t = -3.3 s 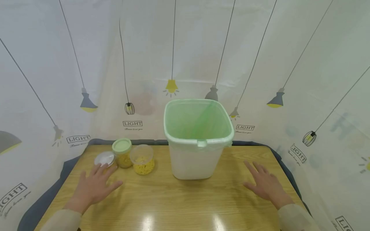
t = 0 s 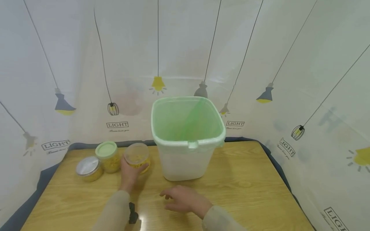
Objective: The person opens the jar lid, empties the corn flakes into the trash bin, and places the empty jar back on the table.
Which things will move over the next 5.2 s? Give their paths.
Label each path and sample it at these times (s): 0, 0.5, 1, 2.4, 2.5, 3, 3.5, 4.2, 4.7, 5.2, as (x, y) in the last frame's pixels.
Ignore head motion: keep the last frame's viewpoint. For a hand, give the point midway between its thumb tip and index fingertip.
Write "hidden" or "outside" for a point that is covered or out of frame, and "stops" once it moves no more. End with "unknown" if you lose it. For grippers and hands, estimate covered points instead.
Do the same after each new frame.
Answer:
clear plastic jar: (138, 160) (141, 163) (139, 170) (174, 203) (175, 204) (178, 206) (179, 206) (177, 207) (173, 204) (174, 205)
translucent round jar lid: (136, 153) (139, 156) (137, 163) (174, 197) (176, 198) (180, 200) (181, 201) (178, 203) (174, 198) (176, 200)
left hand: (140, 155) (143, 158) (140, 165) (176, 193) (178, 194) (182, 194) (183, 196) (182, 199) (177, 193) (177, 194)
right hand: (165, 198) (168, 196) (171, 188) (178, 181) (176, 184) (173, 191) (174, 194) (172, 197) (168, 188) (166, 188)

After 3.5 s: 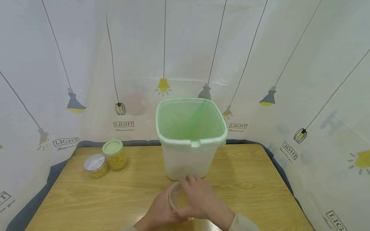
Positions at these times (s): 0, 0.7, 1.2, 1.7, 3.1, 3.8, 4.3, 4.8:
right hand: (177, 191) (174, 194) (171, 186) (169, 185) (167, 198) (171, 190) (170, 195) (170, 193)

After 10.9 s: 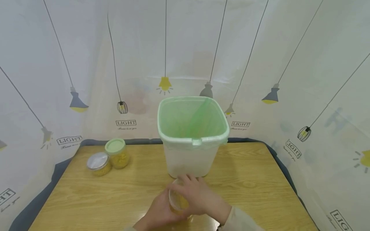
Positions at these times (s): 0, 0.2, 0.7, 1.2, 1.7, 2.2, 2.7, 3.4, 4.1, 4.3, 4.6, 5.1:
translucent round jar lid: (182, 195) (182, 194) (181, 192) (195, 191) (214, 189) (227, 179) (232, 171) (235, 169) (231, 172) (230, 170) stops
right hand: (173, 196) (175, 197) (176, 195) (191, 191) (209, 186) (222, 175) (227, 167) (232, 164) stops

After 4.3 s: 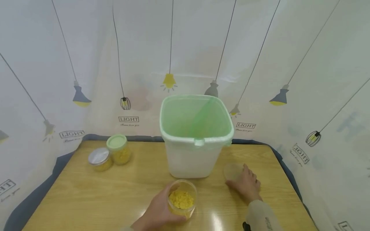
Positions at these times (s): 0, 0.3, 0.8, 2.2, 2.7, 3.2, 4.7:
clear plastic jar: (182, 200) (183, 199) (183, 198) (141, 156) (137, 135) (139, 120) (156, 106)
left hand: (184, 194) (184, 194) (184, 192) (146, 153) (140, 132) (144, 118) (157, 108)
right hand: (233, 169) (233, 168) (234, 168) (232, 134) (223, 133) (219, 131) (220, 132)

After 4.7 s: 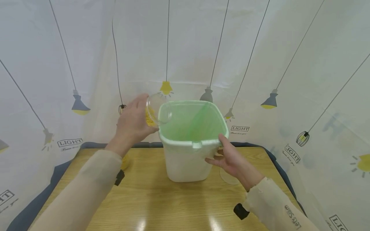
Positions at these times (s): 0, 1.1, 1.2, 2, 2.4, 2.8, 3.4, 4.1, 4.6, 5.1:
clear plastic jar: (155, 112) (159, 111) (159, 111) (165, 108) (169, 108) (172, 111) (174, 112) (174, 113) stops
left hand: (156, 113) (159, 111) (159, 111) (164, 103) (166, 102) (170, 104) (172, 106) (172, 108) (174, 108) (175, 108)

